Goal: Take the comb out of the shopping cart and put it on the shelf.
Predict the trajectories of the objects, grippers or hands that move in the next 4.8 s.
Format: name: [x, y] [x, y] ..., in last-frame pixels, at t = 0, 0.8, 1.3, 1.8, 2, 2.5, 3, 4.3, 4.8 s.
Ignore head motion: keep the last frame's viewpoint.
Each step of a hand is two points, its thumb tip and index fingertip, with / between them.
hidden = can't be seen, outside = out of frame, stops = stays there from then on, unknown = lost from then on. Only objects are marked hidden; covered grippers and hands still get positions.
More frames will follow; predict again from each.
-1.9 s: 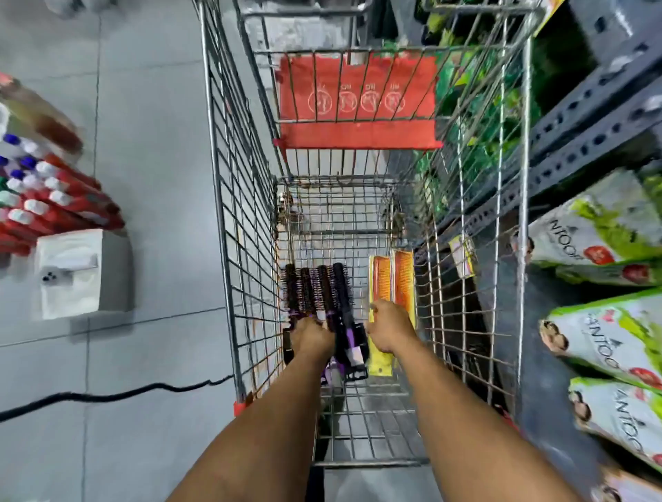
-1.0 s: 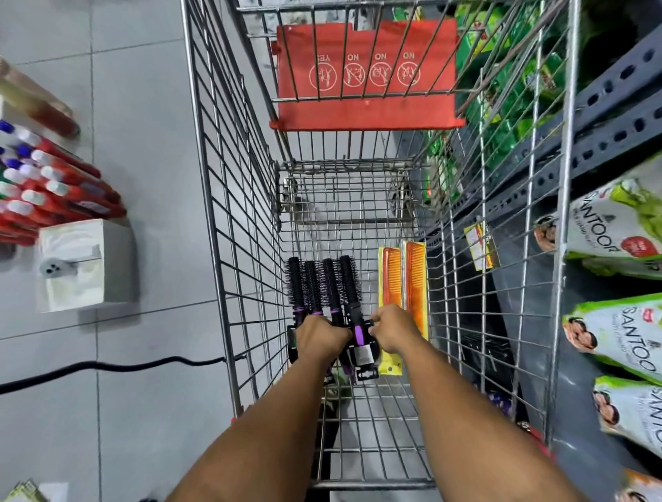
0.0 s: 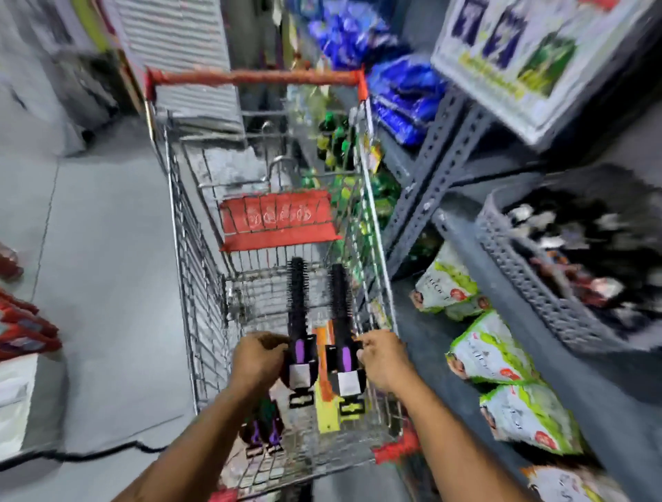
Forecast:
black and purple round hairbrush: [343, 340] outside outside outside outside outside outside stops
black and purple round hairbrush: [298, 333] outside outside outside outside outside outside stops
left hand: [285, 346]/[293, 343] outside outside outside outside outside outside [251, 331]/[247, 326] [242, 339]/[236, 331]
right hand: [364, 356]/[364, 365] outside outside outside outside outside outside [293, 401]/[296, 389] [263, 415]/[282, 408]

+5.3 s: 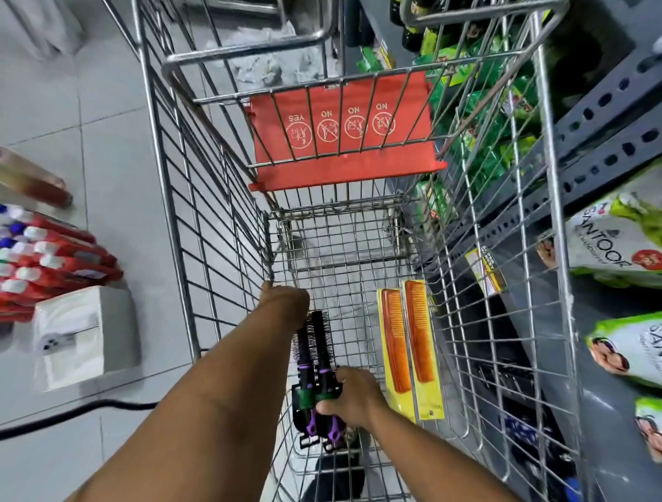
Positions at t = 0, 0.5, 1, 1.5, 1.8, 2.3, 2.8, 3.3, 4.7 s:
black and purple round hairbrush: [325, 373] [335, 368] [361, 351] [483, 414] hidden hidden hidden hidden hidden
black and purple round hairbrush: [305, 371] [307, 369] [336, 352] [389, 408] hidden hidden hidden outside hidden
left hand: [292, 322]/[293, 314] [308, 334]/[302, 329] [324, 306]/[333, 293] [394, 283]/[412, 271] unknown
right hand: [313, 408]/[326, 393] [325, 400]/[336, 384] [352, 375]/[361, 362] [459, 454]/[474, 451] unknown

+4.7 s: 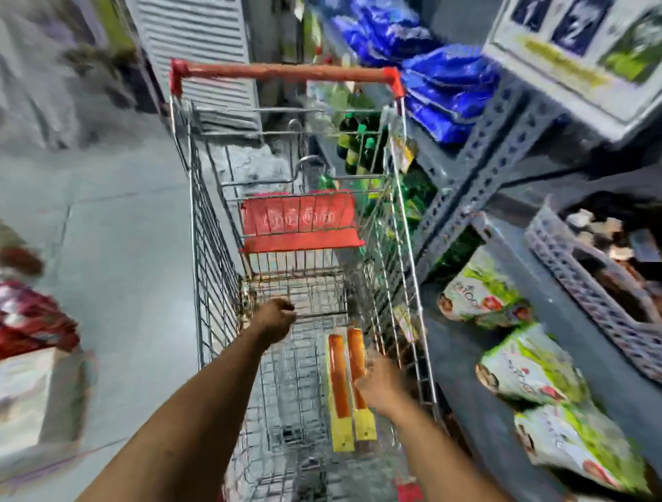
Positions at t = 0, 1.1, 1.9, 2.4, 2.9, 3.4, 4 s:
orange comb in yellow packaging: [339, 391] [339, 384] [385, 324] outside hidden outside outside
orange comb in yellow packaging: [360, 383] [361, 385] [453, 329] outside hidden outside outside
left hand: [294, 317]/[293, 313] [328, 345]/[326, 336] [388, 234]/[393, 231] outside unknown
right hand: [361, 374]/[362, 366] [368, 388]/[374, 380] [462, 364]/[460, 355] unknown

